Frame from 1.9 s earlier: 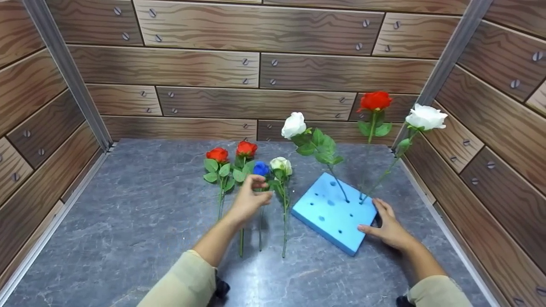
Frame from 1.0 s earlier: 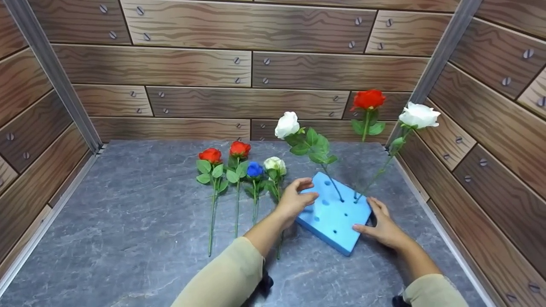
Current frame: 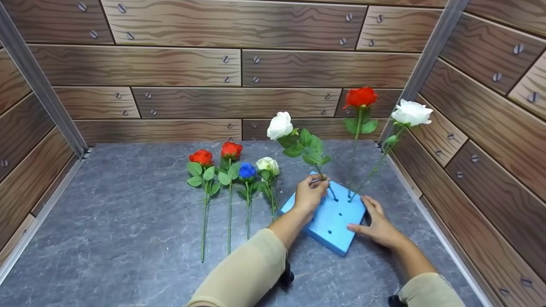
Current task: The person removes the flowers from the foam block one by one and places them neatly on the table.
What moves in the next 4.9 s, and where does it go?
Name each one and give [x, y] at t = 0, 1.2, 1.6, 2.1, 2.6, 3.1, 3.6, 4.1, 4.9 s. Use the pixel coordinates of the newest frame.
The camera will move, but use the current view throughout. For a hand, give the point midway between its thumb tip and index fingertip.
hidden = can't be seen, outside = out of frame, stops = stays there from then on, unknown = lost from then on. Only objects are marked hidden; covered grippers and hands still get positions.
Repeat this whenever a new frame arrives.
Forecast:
white rose with leafy stem: [311, 158] [309, 149] [310, 149] [303, 156] [294, 162] [282, 167] [267, 172] [249, 178] [209, 188]
left hand: [334, 183] [330, 174] [326, 175] [317, 179] [305, 182] [292, 184] [278, 187] [261, 197] [223, 205]

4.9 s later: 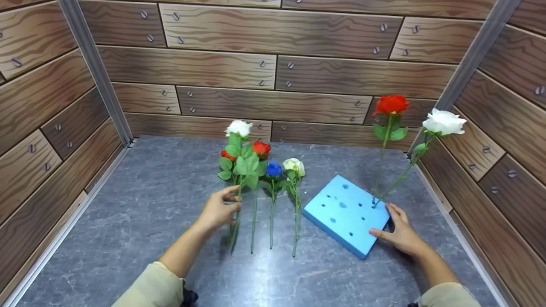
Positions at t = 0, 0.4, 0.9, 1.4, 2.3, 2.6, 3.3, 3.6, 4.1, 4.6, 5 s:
white rose with leafy stem: [241, 180] [221, 184] [208, 193] [206, 198] stops
left hand: [250, 199] [230, 203] [216, 209] [213, 212] [229, 195] [251, 188] [299, 185] [322, 189] [358, 196] [376, 198] [384, 198]

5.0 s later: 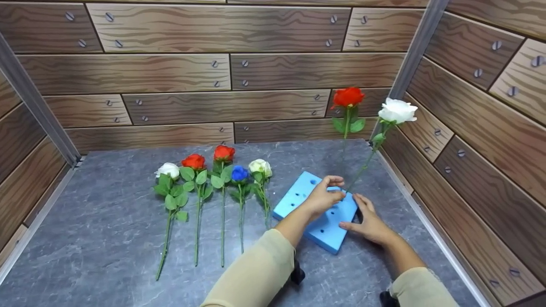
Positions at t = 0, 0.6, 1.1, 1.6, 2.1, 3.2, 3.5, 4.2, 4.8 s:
large white rose with long stem: [373, 152] [373, 152] [387, 165] [369, 180] [344, 166] [317, 133] [312, 135] [295, 148] [275, 160]
left hand: [351, 190] [355, 195] [357, 198] [358, 199] [354, 193] [336, 179] [330, 179] [311, 188] [285, 195]

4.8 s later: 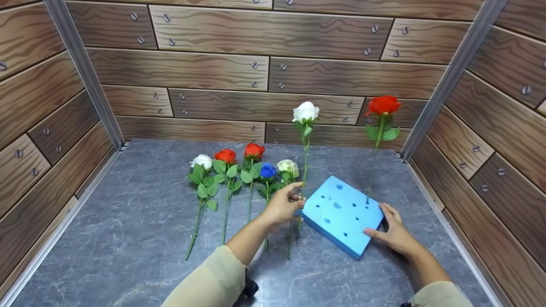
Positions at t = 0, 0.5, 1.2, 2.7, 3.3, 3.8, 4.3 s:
large white rose with long stem: [305, 160] [281, 166] [247, 175] [173, 192] stops
left hand: [312, 195] [289, 200] [254, 205] [181, 215] [177, 220] [177, 218] [205, 194]

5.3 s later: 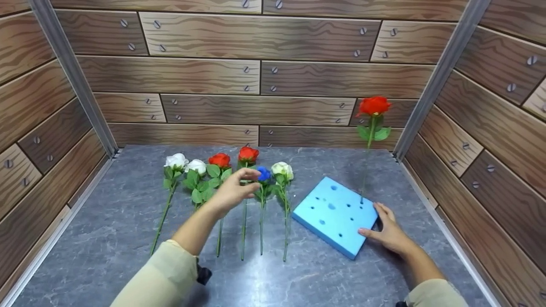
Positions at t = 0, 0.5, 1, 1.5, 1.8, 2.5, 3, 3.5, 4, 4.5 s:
large red rose with long stem: [369, 148] [369, 148] [369, 148] [369, 148] [369, 148] [369, 148] [373, 156] [367, 162] [361, 165] [347, 151]
left hand: [269, 184] [306, 188] [335, 188] [355, 190] [364, 192] [371, 197] [372, 199] [373, 197] [370, 194] [369, 188]

